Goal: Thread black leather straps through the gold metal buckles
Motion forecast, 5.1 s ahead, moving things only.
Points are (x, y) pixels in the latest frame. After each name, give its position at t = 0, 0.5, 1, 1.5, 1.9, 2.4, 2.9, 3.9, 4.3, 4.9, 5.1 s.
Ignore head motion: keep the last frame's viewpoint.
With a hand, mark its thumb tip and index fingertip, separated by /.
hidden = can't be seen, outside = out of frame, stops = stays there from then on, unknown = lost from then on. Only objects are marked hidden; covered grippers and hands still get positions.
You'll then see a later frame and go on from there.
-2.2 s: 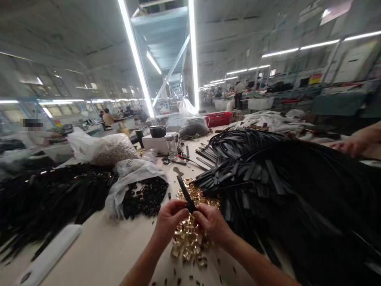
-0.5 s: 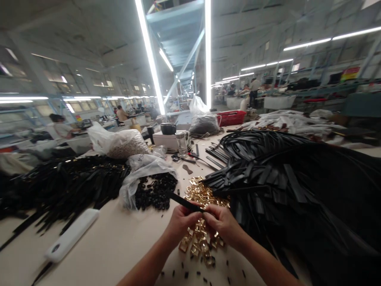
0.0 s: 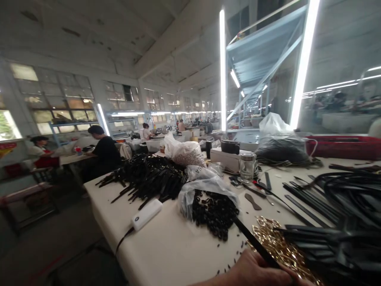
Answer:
black leather strap: (257, 245) (230, 223) hidden hidden hidden hidden hidden hidden hidden hidden hidden
black leather strap: hidden hidden hidden hidden hidden (295, 259) (287, 284) outside outside outside outside
left hand: (291, 280)/(291, 277) (248, 226)/(246, 234) (196, 198)/(196, 195) (252, 242)/(238, 219) (254, 244)/(243, 221) (261, 250)/(255, 235) (266, 258)/(259, 251) (273, 271)/(271, 260) (283, 284)/outside (276, 277)/(275, 264) outside

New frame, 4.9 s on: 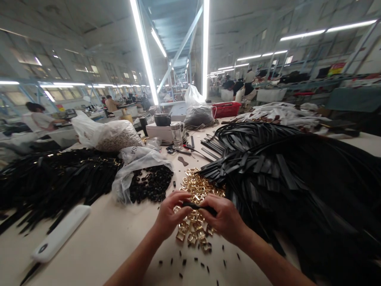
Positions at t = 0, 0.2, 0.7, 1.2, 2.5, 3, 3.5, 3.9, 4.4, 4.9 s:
black leather strap: (199, 207) (199, 209) (198, 205) (197, 206) (189, 187) (192, 191) (195, 206) (195, 206) (194, 207) (194, 209)
left hand: (190, 206)/(191, 198) (195, 211)/(196, 209) (172, 190)/(173, 194) (181, 197)/(179, 208) (165, 189)/(165, 187) (171, 191)/(170, 190) (192, 205)/(188, 203) (190, 205)/(186, 202) (164, 190)/(167, 185) (159, 190)/(160, 186)
right hand: (200, 208)/(201, 211) (200, 210)/(201, 213) (201, 206)/(201, 209) (199, 210)/(196, 200) (212, 192)/(212, 196) (216, 190)/(215, 190) (196, 208)/(193, 203) (195, 210)/(192, 203) (200, 210)/(200, 213) (202, 209)/(202, 216)

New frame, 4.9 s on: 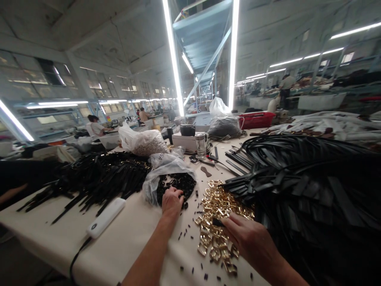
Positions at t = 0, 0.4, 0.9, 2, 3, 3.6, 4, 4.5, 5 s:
black leather strap: (218, 222) (217, 226) (224, 218) (225, 217) (223, 219) (215, 217) (228, 222) (233, 211) (230, 212)
small black keeper loop: hidden hidden (207, 204) (220, 215) (221, 219) hidden hidden hidden hidden
left hand: (182, 197)/(184, 194) (185, 196)/(191, 194) (207, 202)/(206, 198) (217, 213)/(215, 210) (219, 216)/(217, 214) (222, 218)/(219, 215) (223, 217)/(221, 222) (209, 231)/(207, 228) (214, 213)/(213, 213)
right hand: (227, 224)/(228, 232) (226, 225)/(228, 234) (229, 219)/(228, 222) (229, 218)/(230, 224) (228, 220)/(229, 226) (233, 218)/(223, 207) (226, 224)/(223, 220) (238, 216)/(232, 213) (233, 215)/(229, 217)

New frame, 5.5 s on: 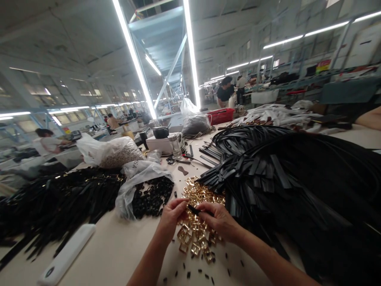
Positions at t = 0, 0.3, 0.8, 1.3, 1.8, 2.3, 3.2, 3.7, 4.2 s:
black leather strap: (195, 210) (196, 211) (197, 214) (198, 216) (201, 215) (196, 213) (193, 210) (198, 207) (199, 223)
gold metal buckle: (188, 207) (192, 209) (196, 212) (196, 215) (194, 214) (196, 213) (197, 213) (199, 207) (198, 219)
left hand: (187, 204)/(188, 202) (190, 205)/(191, 202) (194, 211)/(194, 208) (196, 215)/(192, 214) (194, 211)/(191, 212) (194, 211)/(192, 209) (194, 211)/(196, 208) (192, 207)/(194, 208) (198, 221)/(197, 218)
right hand: (198, 215)/(195, 216) (198, 215)/(197, 218) (197, 221)/(194, 225) (197, 221)/(201, 230) (199, 218)/(203, 226) (203, 216)/(204, 223) (201, 215)/(201, 222) (201, 209)/(208, 219) (197, 221)/(202, 229)

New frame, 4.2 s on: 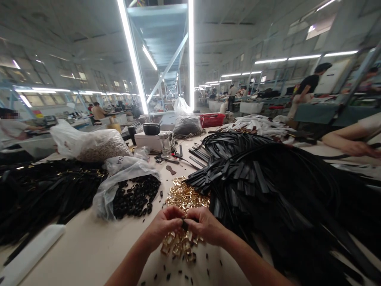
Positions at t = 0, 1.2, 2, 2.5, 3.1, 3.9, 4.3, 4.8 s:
black leather strap: (185, 223) (185, 203) (185, 187) (182, 197) (178, 197) (179, 204) stops
gold metal buckle: (184, 218) (183, 208) (190, 203) (187, 208) hidden hidden hidden hidden
small black keeper loop: hidden hidden hidden (167, 199) (180, 204) (182, 211) (182, 211) (185, 214)
left hand: (184, 221)/(183, 217) (185, 212)/(185, 210) (147, 210)/(148, 210) (167, 202)/(165, 204) (179, 209)/(176, 204) (181, 211)/(181, 208) (181, 213)/(180, 211) (184, 217)/(184, 214)
right hand: (183, 221)/(186, 229) (183, 212)/(177, 207) (190, 202)/(187, 206) (185, 209)/(187, 220) (183, 212)/(184, 221) (186, 216)/(188, 224) (187, 214)/(190, 224) (184, 222)/(182, 224)

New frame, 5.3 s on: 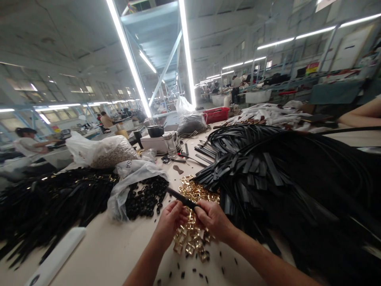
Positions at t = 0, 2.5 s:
black leather strap: (183, 199) (175, 206)
left hand: (183, 203)/(185, 206) (188, 212)/(189, 205)

